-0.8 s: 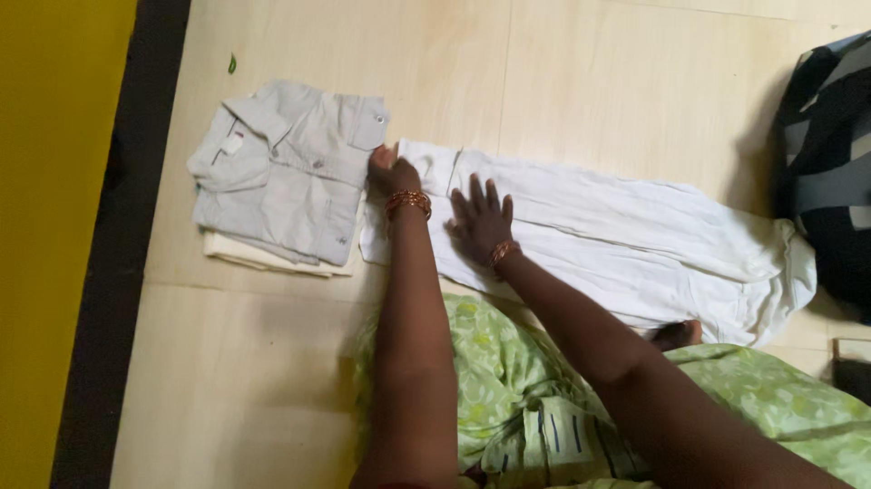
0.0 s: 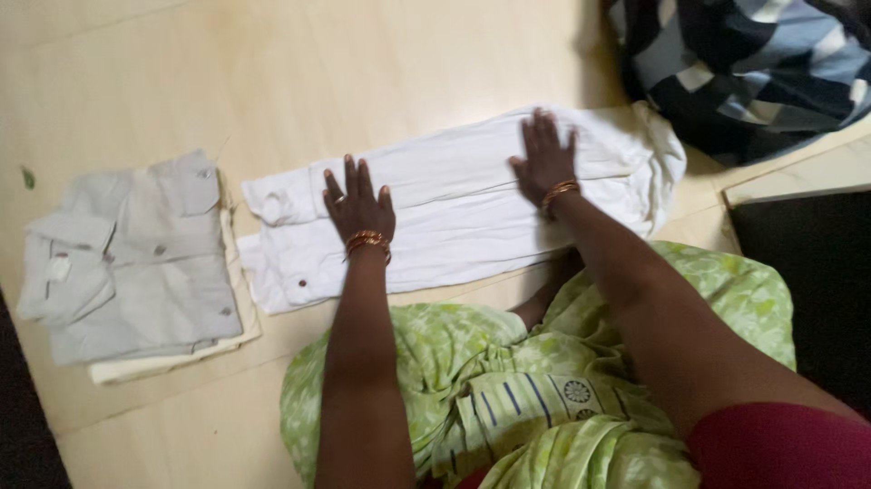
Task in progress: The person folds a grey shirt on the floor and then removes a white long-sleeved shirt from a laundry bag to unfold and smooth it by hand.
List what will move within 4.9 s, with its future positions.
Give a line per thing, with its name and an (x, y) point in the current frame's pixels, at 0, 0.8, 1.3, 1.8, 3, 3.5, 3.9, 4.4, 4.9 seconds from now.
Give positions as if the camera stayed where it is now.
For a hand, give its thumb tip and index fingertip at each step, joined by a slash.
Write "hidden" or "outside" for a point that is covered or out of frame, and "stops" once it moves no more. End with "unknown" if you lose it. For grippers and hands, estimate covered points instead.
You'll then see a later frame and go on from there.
white long-sleeved shirt: (463, 204) (463, 204) (463, 204) (463, 204) (494, 165) (495, 163) (489, 165) (480, 184) (480, 184)
left hand: (389, 189)/(364, 159) (407, 191)/(367, 172) (403, 209)/(361, 193) (402, 207)/(364, 190) (579, 131)/(564, 123) (596, 124)/(591, 123) (600, 120)/(584, 111) (532, 119)/(518, 92) (425, 198)/(389, 178)
right hand: (513, 160)/(531, 120) (486, 162)/(498, 125) (516, 202)/(519, 156) (594, 147)/(591, 130) (686, 115)/(681, 110) (646, 127)/(642, 119) (665, 119)/(664, 113) (549, 172)/(557, 127) (567, 200)/(589, 148)

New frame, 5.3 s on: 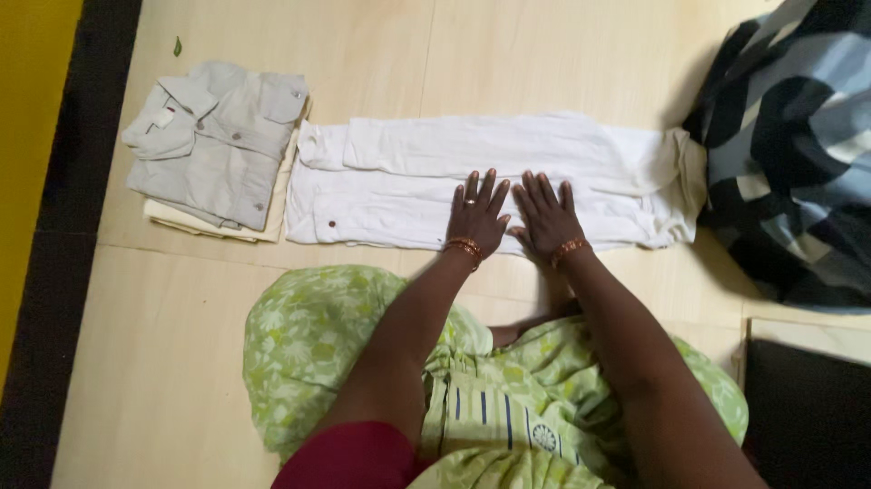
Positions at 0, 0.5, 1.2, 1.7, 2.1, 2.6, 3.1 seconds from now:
left hand: (507, 211)/(501, 175) (418, 180)/(398, 152) (465, 205)/(451, 173) (380, 179)/(345, 172) (364, 180)/(349, 206) (353, 169)/(358, 181) (355, 164)/(350, 169)
right hand: (511, 226)/(519, 182) (521, 228)/(547, 196) (486, 209)/(507, 175) (536, 194)/(570, 169) (499, 208)/(529, 180) (486, 218)/(508, 187) (486, 217)/(506, 189)

